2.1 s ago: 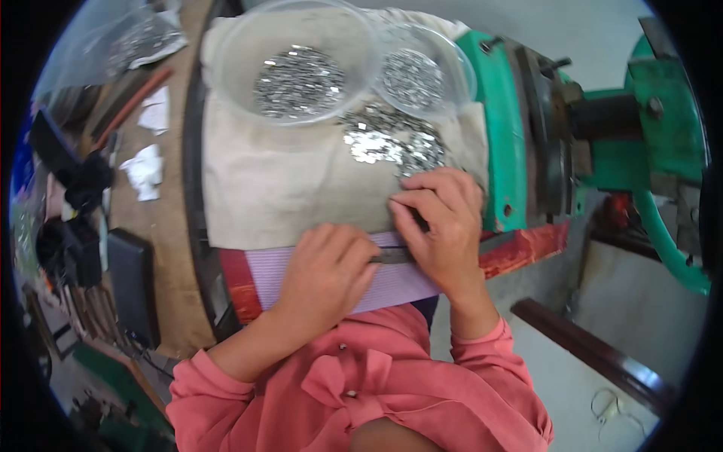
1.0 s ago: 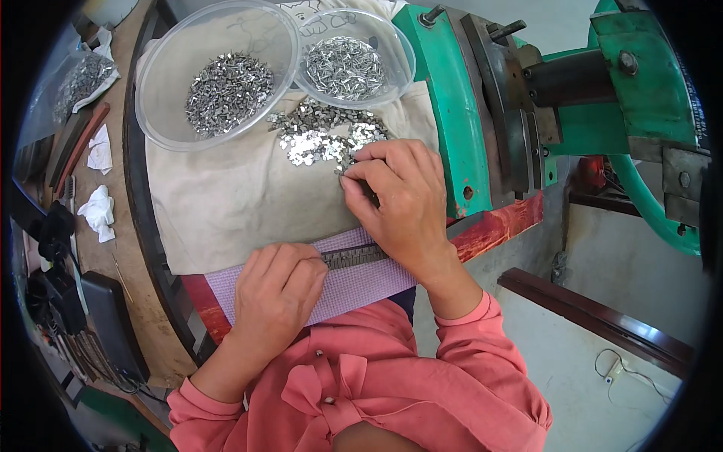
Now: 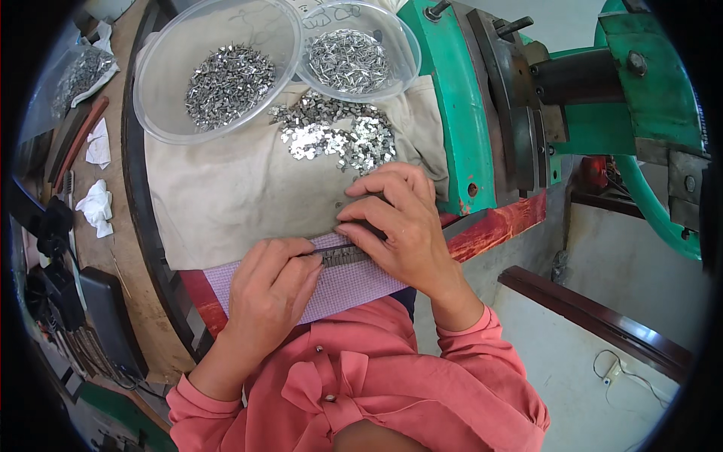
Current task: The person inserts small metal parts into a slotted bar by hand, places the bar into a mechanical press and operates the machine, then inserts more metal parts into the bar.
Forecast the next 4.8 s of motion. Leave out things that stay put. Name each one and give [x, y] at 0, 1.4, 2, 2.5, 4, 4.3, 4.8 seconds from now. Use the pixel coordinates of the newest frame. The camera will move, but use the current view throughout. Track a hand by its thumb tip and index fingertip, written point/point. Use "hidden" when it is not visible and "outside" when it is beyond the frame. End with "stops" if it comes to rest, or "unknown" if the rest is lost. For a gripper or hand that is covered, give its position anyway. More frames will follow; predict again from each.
left hand: [309, 271]/[310, 260] [326, 270]/[327, 255] [326, 272]/[324, 256] [310, 270]/[309, 264] [313, 272]/[312, 256] [315, 273]/[315, 251] [296, 277]/[295, 260]
right hand: [346, 231]/[350, 217] [352, 222]/[354, 208] [362, 237]/[367, 230] [364, 201]/[365, 189] [363, 263]/[363, 252] [355, 260]/[356, 251] [349, 212]/[353, 200]

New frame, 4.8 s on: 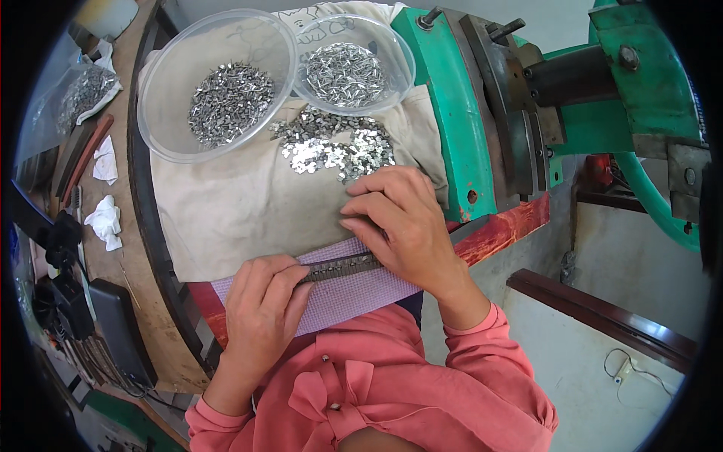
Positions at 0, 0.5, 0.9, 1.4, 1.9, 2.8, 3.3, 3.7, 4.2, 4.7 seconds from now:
dark slotted metal bar: [338, 268] [340, 267] [331, 269] [343, 267] [354, 265] [356, 263] [346, 265] [346, 267] [342, 266] [339, 263]
left hand: [302, 288]/[299, 272] [304, 281]/[300, 275] [317, 285]/[308, 269] [328, 283]/[325, 267] [334, 277]/[334, 269] [340, 277]/[340, 267] [331, 282]/[328, 265] [329, 282]/[326, 270] [330, 275]/[328, 269] [337, 274]/[333, 260]
right hand: [351, 222]/[354, 212] [354, 216]/[355, 207] [353, 277]/[354, 267] [357, 257]/[360, 247] [345, 222]/[355, 211] [363, 224]/[362, 213] [345, 200]/[348, 193] [358, 246]/[362, 239] [359, 217]/[359, 204] [338, 192]/[339, 186]

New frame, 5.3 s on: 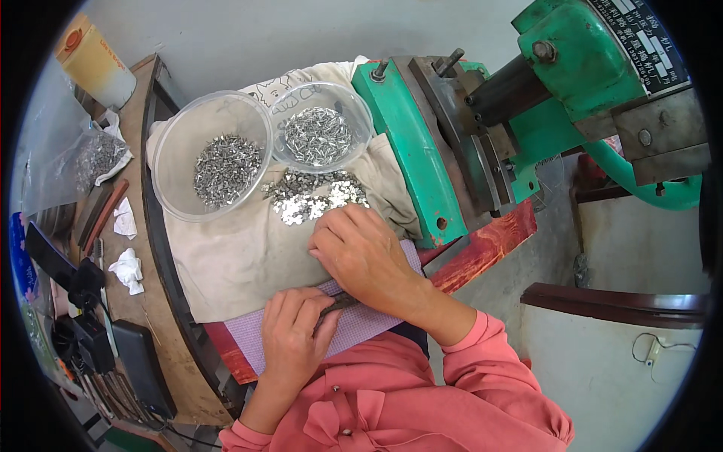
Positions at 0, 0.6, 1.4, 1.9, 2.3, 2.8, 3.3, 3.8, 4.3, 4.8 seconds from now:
left hand: [331, 315]/[327, 305] [339, 312]/[337, 301] [338, 312]/[332, 301] [337, 311]/[334, 300] [338, 311]/[334, 295] [323, 315]/[320, 302] [323, 313]/[320, 303] [320, 314]/[319, 304] [322, 318]/[320, 306] [306, 331]/[299, 314]
right hand: [318, 254]/[319, 246] [353, 286]/[352, 277] [324, 233]/[328, 228] [333, 244]/[335, 238] [366, 298]/[365, 290] [361, 294]/[361, 283] [349, 283]/[347, 277] [358, 295]/[360, 288] [364, 305]/[362, 295] [357, 308]/[354, 298]

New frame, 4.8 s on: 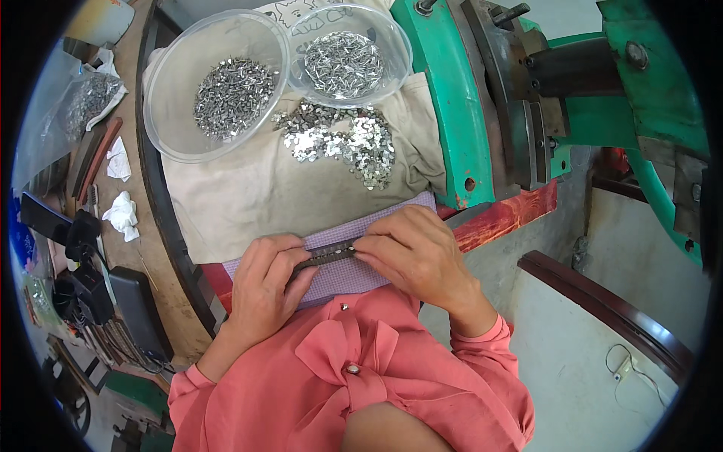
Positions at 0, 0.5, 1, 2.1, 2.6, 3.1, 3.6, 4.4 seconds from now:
dark slotted metal bar: [331, 253] [325, 255] [327, 252] [319, 238] [312, 236] [317, 233] stops
left hand: [308, 273]/[303, 257] [301, 273]/[296, 260] [291, 274]/[286, 254] [277, 259]/[273, 243] [275, 256]/[272, 240] [274, 254]/[270, 235] [276, 250]/[268, 226] [267, 257]/[256, 228]
right hand: [365, 257]/[364, 247] [350, 262]/[348, 251] [368, 259]/[367, 237] [342, 250]/[346, 224] [345, 238]/[349, 220] [367, 163]/[371, 153] [371, 45]/[372, 44] [353, 44]/[357, 47]

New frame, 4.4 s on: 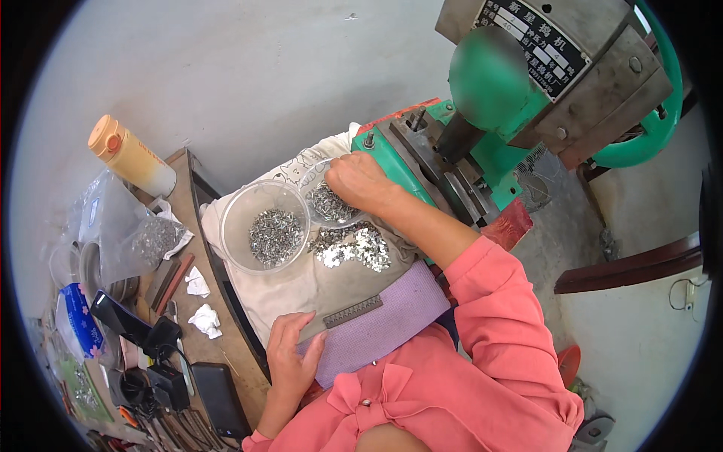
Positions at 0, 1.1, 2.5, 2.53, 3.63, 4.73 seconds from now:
bunch of small metal pins: hidden [333, 188] [328, 224] [327, 227] hidden hidden
left hand: [322, 337]/[310, 316] [327, 201]/[323, 186] [322, 233]/[319, 227] [321, 236]/[318, 229] [329, 338]/[319, 323] [328, 331]/[325, 320]
right hand: [336, 181]/[339, 181] [333, 188]/[329, 190] [327, 219]/[324, 223] [327, 221]/[324, 226] [352, 296]/[352, 292] [332, 317]/[333, 309]

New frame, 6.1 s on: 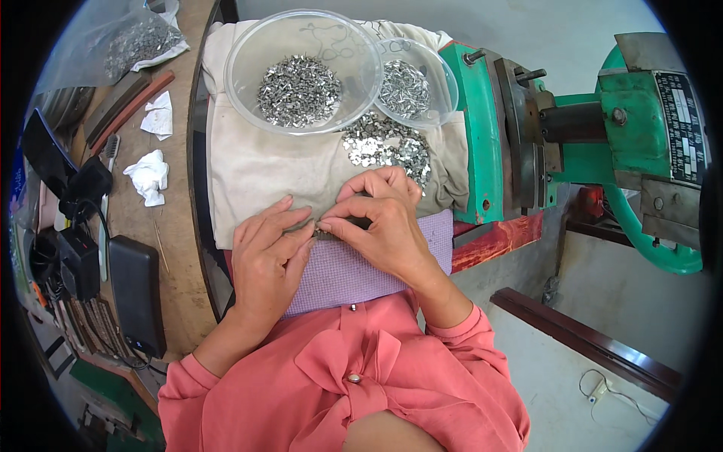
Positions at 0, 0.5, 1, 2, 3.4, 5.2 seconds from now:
right hand: [325, 229]/[331, 220] [329, 231]/[337, 220] [331, 232]/[339, 221] [351, 234]/[357, 223] [365, 235]/[369, 227] [375, 233]/[379, 225]

